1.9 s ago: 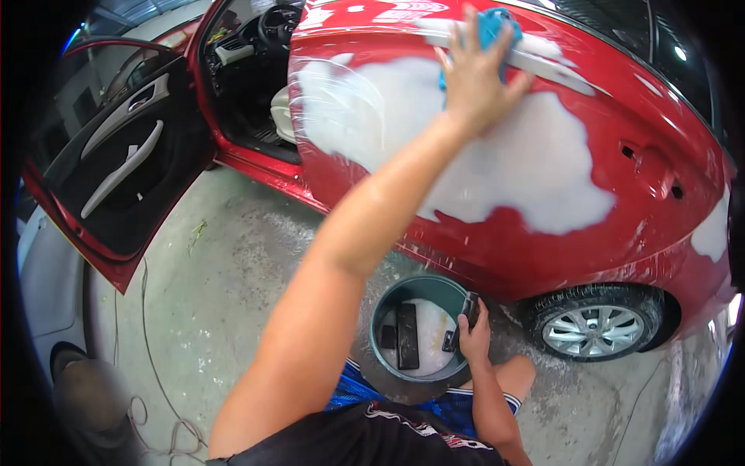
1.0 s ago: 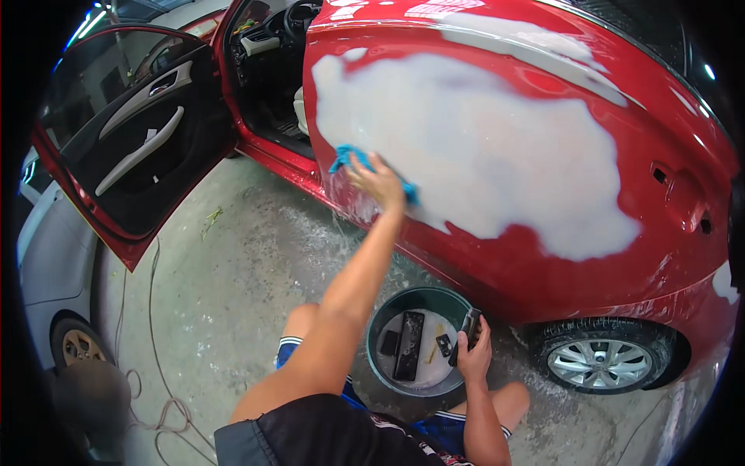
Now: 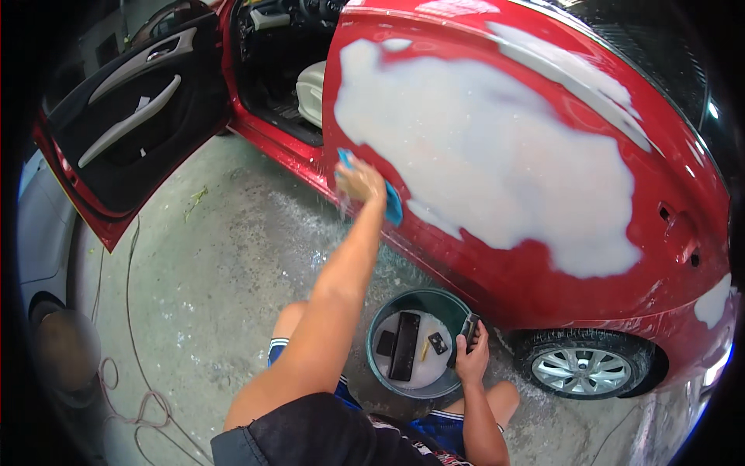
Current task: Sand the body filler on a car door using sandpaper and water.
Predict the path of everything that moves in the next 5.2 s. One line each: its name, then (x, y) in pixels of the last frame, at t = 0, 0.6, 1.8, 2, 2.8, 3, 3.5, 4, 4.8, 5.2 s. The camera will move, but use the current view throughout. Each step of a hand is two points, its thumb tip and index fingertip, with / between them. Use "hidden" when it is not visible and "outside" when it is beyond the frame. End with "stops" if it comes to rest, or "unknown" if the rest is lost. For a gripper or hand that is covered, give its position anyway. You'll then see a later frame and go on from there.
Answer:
blue cloth: (372, 189) (450, 304) (422, 340) (405, 362) (399, 362) (385, 359) (403, 354) (644, 125) (585, 117) (435, 37)
black sanding block with yellow sandpaper: (467, 336) (472, 338) (463, 334) (460, 339) (456, 332) (457, 331) (470, 367) (504, 430) outside (424, 291)
left hand: (346, 155)/(339, 163) (460, 293)/(455, 289) (434, 341)/(426, 337) (421, 365)/(414, 350) (411, 371)/(408, 369) (388, 366)/(393, 361) (427, 355)/(417, 349) (647, 138)/(640, 121) (581, 126)/(601, 124) (430, 45)/(457, 36)
right hand: (458, 336)/(478, 321) (476, 336)/(492, 323) (460, 334)/(483, 321) (458, 336)/(479, 323) (456, 335)/(477, 322) (451, 330)/(475, 316) (482, 363)/(489, 357) (526, 415)/(517, 416) (556, 461)/(544, 463) (472, 280)/(475, 307)

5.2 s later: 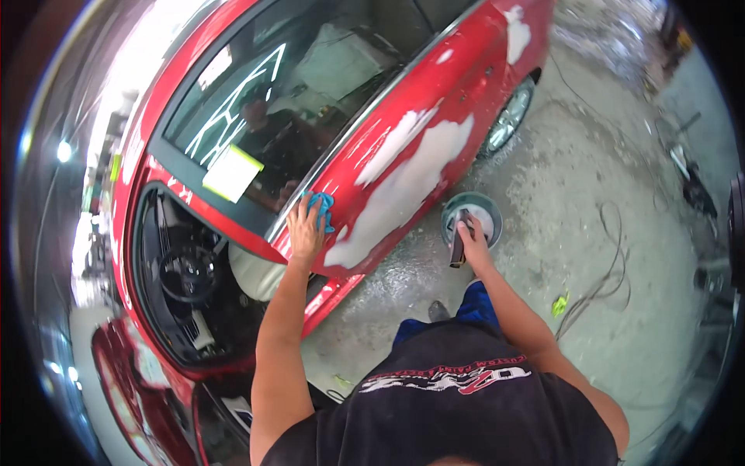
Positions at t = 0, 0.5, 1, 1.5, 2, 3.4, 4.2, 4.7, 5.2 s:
blue cloth: (320, 211) (390, 131) (395, 133) (341, 177) (333, 172) (329, 176) (338, 177) stops
black sanding block with yellow sandpaper: (460, 239) (446, 258) (436, 222) (400, 150) (400, 136) (383, 141) (435, 90) (422, 105) (440, 94)
left hand: (326, 215)/(322, 197) (394, 134)/(389, 123) (387, 148)/(400, 123) (332, 191)/(349, 169) (327, 189)/(338, 168) (329, 192)/(331, 171) (334, 191)/(339, 172) stops
right hand: (462, 223)/(467, 216) (449, 244)/(450, 236) (431, 211)/(444, 201) (389, 148)/(415, 139) (395, 133)/(418, 126) (380, 134)/(401, 123) (424, 92)/(445, 81) (415, 106)/(434, 92) (432, 87)/(450, 72)

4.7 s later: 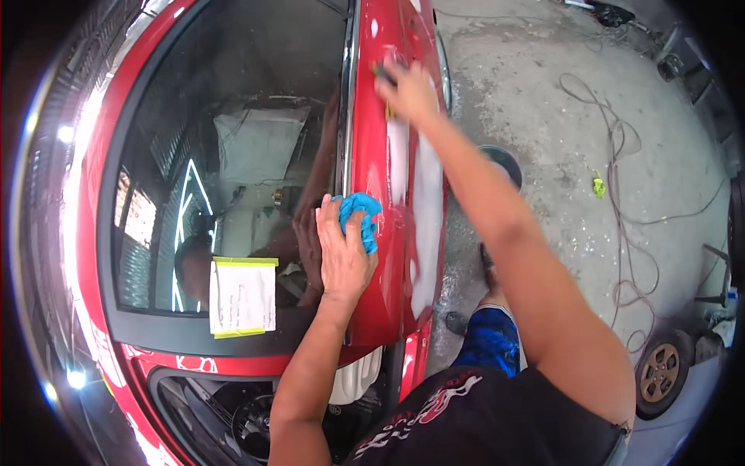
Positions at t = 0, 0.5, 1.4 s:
black sanding block with yellow sandpaper: (387, 85) (391, 67) (397, 76)
right hand: (382, 90)/(388, 65) (380, 64)/(385, 41) (391, 97)/(381, 75)

